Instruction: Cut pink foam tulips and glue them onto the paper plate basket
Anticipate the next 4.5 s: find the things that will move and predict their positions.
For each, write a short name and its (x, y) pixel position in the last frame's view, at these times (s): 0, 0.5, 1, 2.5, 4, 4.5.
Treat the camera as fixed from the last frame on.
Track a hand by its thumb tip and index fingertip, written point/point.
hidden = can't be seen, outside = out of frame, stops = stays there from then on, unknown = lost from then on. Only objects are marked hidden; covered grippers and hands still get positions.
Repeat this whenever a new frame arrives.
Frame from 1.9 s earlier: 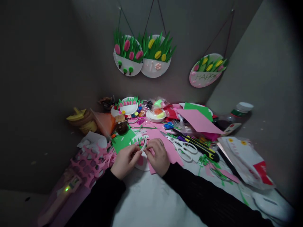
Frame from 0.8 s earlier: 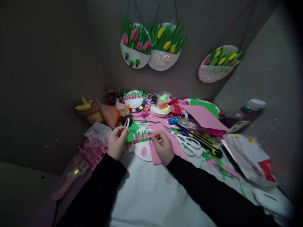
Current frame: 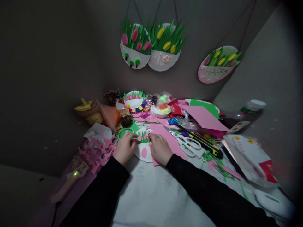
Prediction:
left hand: (134, 140)/(138, 138) (137, 142)/(142, 141) (143, 139)/(143, 143) (143, 140)/(144, 145) stops
right hand: (153, 146)/(148, 138) (152, 145)/(147, 139) (151, 141)/(148, 136) (146, 140)/(150, 143) stops

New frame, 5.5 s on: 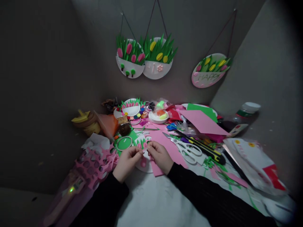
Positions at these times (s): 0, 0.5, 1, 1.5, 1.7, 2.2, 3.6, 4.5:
pink foam oval petal: (143, 162) (143, 162) (143, 162) (143, 162) (143, 162) (140, 163) (144, 157) (144, 155)
left hand: (144, 151)/(143, 157) (141, 150)/(141, 155) (142, 152)/(144, 155) (140, 148)/(141, 152) (142, 148)/(142, 152) (144, 152)/(142, 156) (144, 155)/(144, 156) (144, 152)/(141, 146)
right hand: (147, 146)/(149, 151) (146, 151)/(143, 151) (146, 151)/(144, 153) (172, 132)/(163, 135) (158, 136)/(155, 138) (145, 151)/(146, 149) (148, 148)/(150, 151) (145, 154)/(146, 158)

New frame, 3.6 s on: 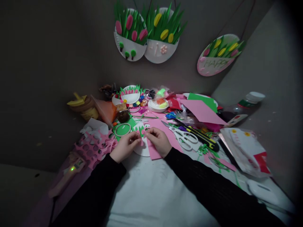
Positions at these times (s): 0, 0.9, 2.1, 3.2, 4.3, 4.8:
left hand: (141, 140)/(142, 142) (141, 138)/(139, 133) (141, 140)/(139, 134) (142, 139)/(140, 134) (141, 138)/(137, 135) (143, 137)/(137, 133)
right hand: (145, 134)/(148, 137) (142, 140)/(143, 143) (143, 141)/(144, 144) (143, 141)/(144, 144) (142, 141)/(144, 140) (141, 142)/(145, 145)

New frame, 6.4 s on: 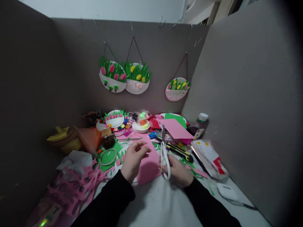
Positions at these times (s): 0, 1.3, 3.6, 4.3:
white-handled scissors: (164, 156) (155, 167) hidden (155, 166)
small pink foam tulip piece: (147, 149) (144, 147) (142, 147) (140, 146)
left hand: (149, 147)/(147, 145) (148, 145)/(145, 145) (146, 145)/(141, 144) (143, 144)/(138, 143)
right hand: (160, 167)/(161, 163) (151, 183)/(152, 175) unknown

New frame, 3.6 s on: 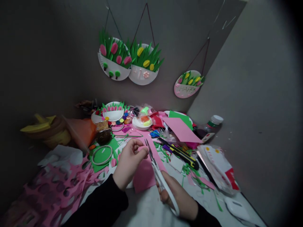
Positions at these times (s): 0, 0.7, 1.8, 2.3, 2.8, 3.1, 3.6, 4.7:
left hand: (149, 147)/(143, 146) (145, 146)/(139, 143) (150, 148)/(148, 155) (148, 146)/(147, 154) (147, 146)/(146, 154) (146, 146)/(145, 153) (148, 149)/(147, 157) (148, 148)/(146, 157)

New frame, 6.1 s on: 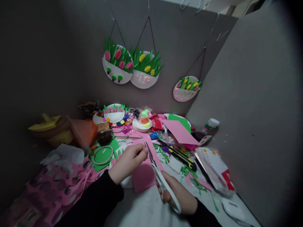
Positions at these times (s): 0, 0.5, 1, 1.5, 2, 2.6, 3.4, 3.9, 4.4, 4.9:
right hand: (157, 196)/(160, 187) (160, 196)/(160, 187) (159, 193)/(162, 187) (161, 192)/(166, 186) unknown

